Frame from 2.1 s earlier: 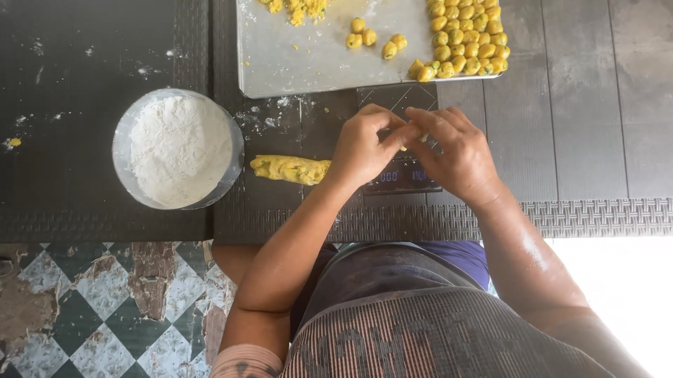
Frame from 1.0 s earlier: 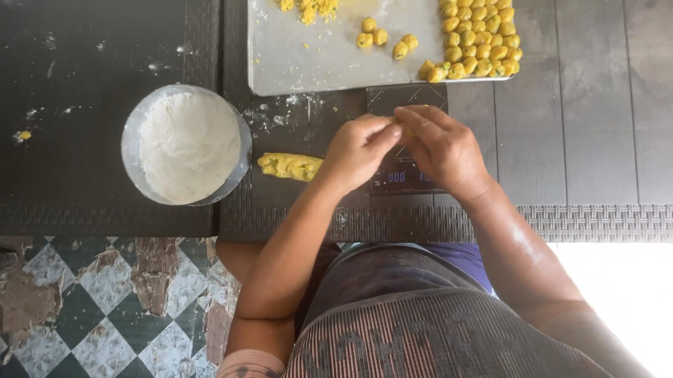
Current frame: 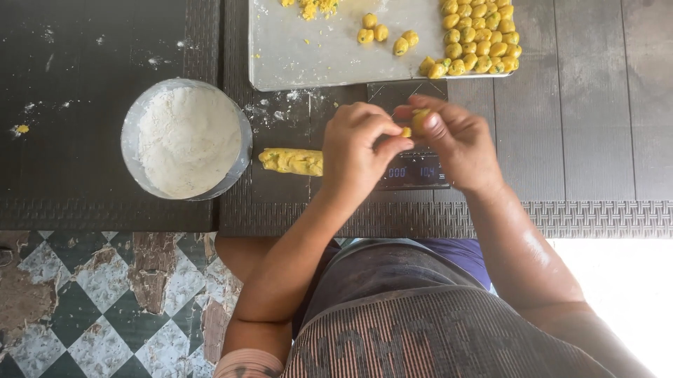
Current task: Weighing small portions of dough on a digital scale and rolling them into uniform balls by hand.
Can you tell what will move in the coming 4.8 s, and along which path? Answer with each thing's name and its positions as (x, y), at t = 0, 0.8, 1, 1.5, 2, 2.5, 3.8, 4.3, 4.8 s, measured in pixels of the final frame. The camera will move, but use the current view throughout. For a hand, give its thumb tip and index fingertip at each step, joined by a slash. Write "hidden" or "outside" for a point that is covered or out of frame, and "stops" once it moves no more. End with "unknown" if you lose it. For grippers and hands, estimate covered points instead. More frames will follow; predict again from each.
small yellow dough portion: (421, 121) (426, 111) (429, 124) (431, 121) hidden hidden (420, 136) (437, 120) (433, 118)
small yellow dough portion: (411, 111) (389, 114) (385, 117) (385, 117) (374, 121) (410, 106) (385, 116) (385, 116) (380, 127)
left hand: (409, 137)/(391, 135) (409, 111)/(403, 103) (427, 121)/(422, 117) (369, 100)/(366, 99) (366, 120)/(362, 113) (350, 121)/(345, 124) (418, 127)/(414, 141) (346, 134)/(344, 120) (362, 130)/(360, 135)
right hand: (422, 113)/(409, 105) (418, 116)/(421, 102) (412, 126)/(415, 107) (421, 127)/(429, 105) (376, 126)/(372, 115) (395, 118)/(398, 97) (390, 152)/(400, 116) (414, 132)/(423, 108) (382, 132)/(379, 121)

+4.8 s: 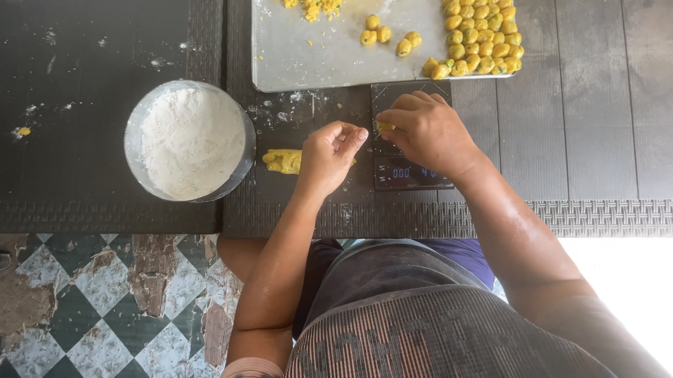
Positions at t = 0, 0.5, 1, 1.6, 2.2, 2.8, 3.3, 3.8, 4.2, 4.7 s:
yellow dough log: (296, 162) (296, 162) (296, 162) (296, 162) (296, 162) (296, 162) (296, 162) (304, 106) (309, 137) (304, 143)
small yellow dough portion: (438, 118) (435, 116) (431, 113) (384, 182) hidden hidden hidden hidden hidden hidden
small yellow dough portion: (385, 127) (387, 133) (430, 136) (430, 136) (430, 136) (416, 160) (395, 171) (420, 86) (420, 86) hidden
left hand: (367, 131)/(364, 135) (381, 127)/(378, 135) (326, 156)/(325, 128) (325, 122)/(398, 85) (318, 80)/(346, 54) (351, 113)/(430, 86) (349, 170)/(333, 104) (336, 59)/(297, 20) (358, 135)/(328, 95) (311, 144)/(274, 105)
right hand: (386, 132)/(383, 121) (383, 138)/(377, 124) (427, 122)/(415, 90) (368, 222)/(367, 150) (439, 113)/(461, 77) (389, 196)/(397, 107) (422, 145)/(386, 142) (466, 105)/(485, 51) (432, 120)/(439, 81) (436, 31)/outside

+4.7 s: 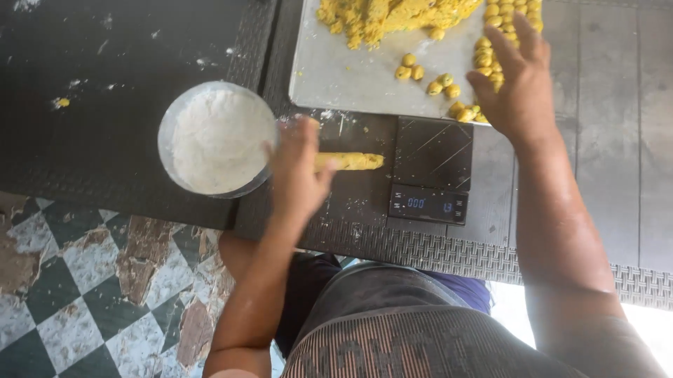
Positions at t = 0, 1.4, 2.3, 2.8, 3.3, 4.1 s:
yellow dough log: (332, 161) (336, 157) (338, 156) (339, 181) (335, 169) (335, 176)
left hand: (336, 162)/(310, 121) (359, 138)/(339, 150) (374, 151)/(360, 128) (373, 201)/(364, 169) (377, 192)/(367, 159) (353, 188)/(336, 155)
right hand: (469, 81)/(485, 36) (498, 140)/(517, 114) (500, 144)/(512, 116) (479, 161)/(490, 134) (396, 210)/(396, 179) (380, 188)/(378, 151)

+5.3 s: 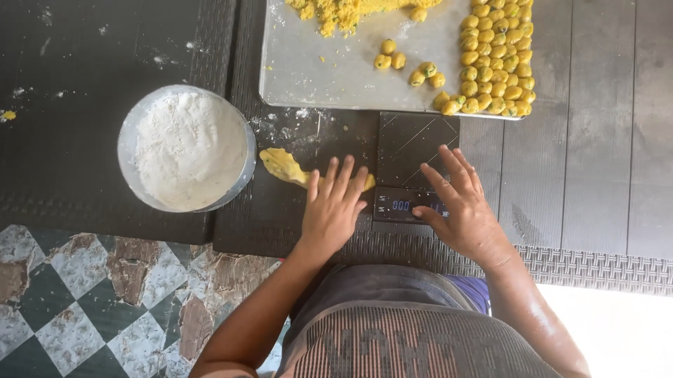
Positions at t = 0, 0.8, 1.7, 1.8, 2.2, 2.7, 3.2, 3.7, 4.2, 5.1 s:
small yellow dough portion: hidden (413, 169) (433, 138) (433, 138) (433, 138) (431, 136) (432, 165) (462, 155) hidden hidden
small yellow dough portion: hidden hidden hidden hidden hidden (406, 167) (406, 167) (406, 167) (402, 166) (442, 153)
left hand: (366, 196)/(365, 165) (372, 180)/(369, 173) (351, 194)/(347, 154) (355, 189)/(352, 167) (357, 204)/(359, 182) (357, 201)/(358, 188) (432, 164)/(424, 167) (411, 140)/(405, 151) (389, 151)/(388, 148) (377, 146)/(378, 143)
right hand: (411, 208)/(420, 165) (403, 170)/(406, 160) (400, 167)/(399, 168) (454, 143)/(453, 142) (517, 137)/(478, 163) (437, 150)/(423, 136) (427, 178)/(426, 156) (443, 153)/(442, 141) (401, 183)/(404, 158) (424, 161)/(432, 141)

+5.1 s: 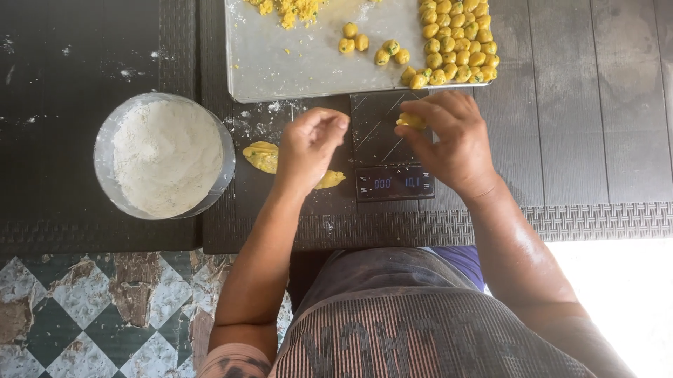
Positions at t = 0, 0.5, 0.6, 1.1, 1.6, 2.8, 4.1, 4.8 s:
small yellow dough portion: hidden (408, 124) (412, 122) (411, 134) (446, 127) hidden (415, 136) (414, 140)
small yellow dough portion: (410, 121) (388, 130) (388, 130) (388, 130) (388, 130) (381, 137) (382, 125) (382, 125)
left hand: (346, 123)/(348, 120) (360, 133)/(366, 126) (378, 131)/(379, 126) (412, 135)/(405, 135) (391, 122)/(388, 124) (375, 136)/(370, 136) (304, 157)/(297, 128) (368, 160)/(425, 68)
right hand: (395, 132)/(399, 111) (412, 130)/(410, 119) (413, 131)/(412, 119) (406, 142)/(407, 124) (427, 126)/(425, 120) (379, 147)/(383, 130) (400, 140)/(402, 130) (393, 193)/(405, 96)

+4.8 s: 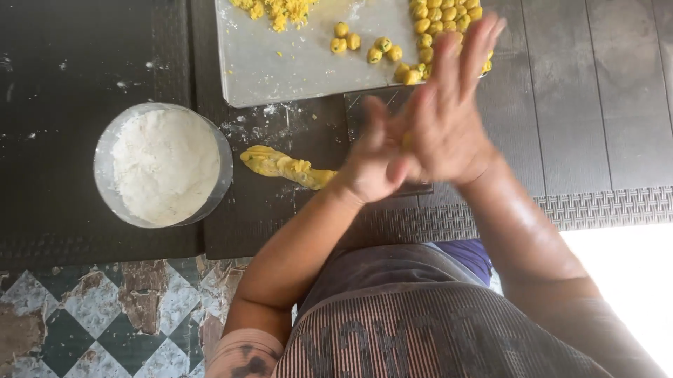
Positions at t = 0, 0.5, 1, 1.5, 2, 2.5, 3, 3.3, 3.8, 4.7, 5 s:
yellow dough log: (290, 168) (290, 168) (285, 163) (278, 157) (278, 157) (290, 159) (285, 163) (279, 164) stops
small yellow dough portion: (407, 139) (346, 115) (336, 45) stops
small yellow dough portion: (377, 124) (377, 124) (373, 126) (375, 138) (379, 131) (385, 129) (385, 129) (385, 129) (385, 129) hidden hidden
small yellow dough portion: hidden hidden hidden hidden hidden hidden hidden (342, 162) (466, 114) (410, 131) hidden
left hand: (362, 160)/(414, 66) (310, 91)/(333, 82) (329, 177)/(326, 167) (355, 156)/(347, 155) (352, 153)/(325, 140) (327, 180)/(322, 161) (325, 180)/(321, 170) (324, 179)/(318, 173) (361, 165)/(368, 135) (349, 86)/(400, 78) (343, 94)/(410, 76)
right hand: (389, 192)/(395, 95) (407, 101)/(433, 46) (377, 133)/(373, 122) (373, 144)/(370, 130) (383, 130)/(375, 120) (402, 121)/(400, 96) (318, 181)/(316, 161) (344, 162)/(338, 154) (453, 113)/(448, 105) (349, 170)/(334, 123) (356, 213)/(353, 131)

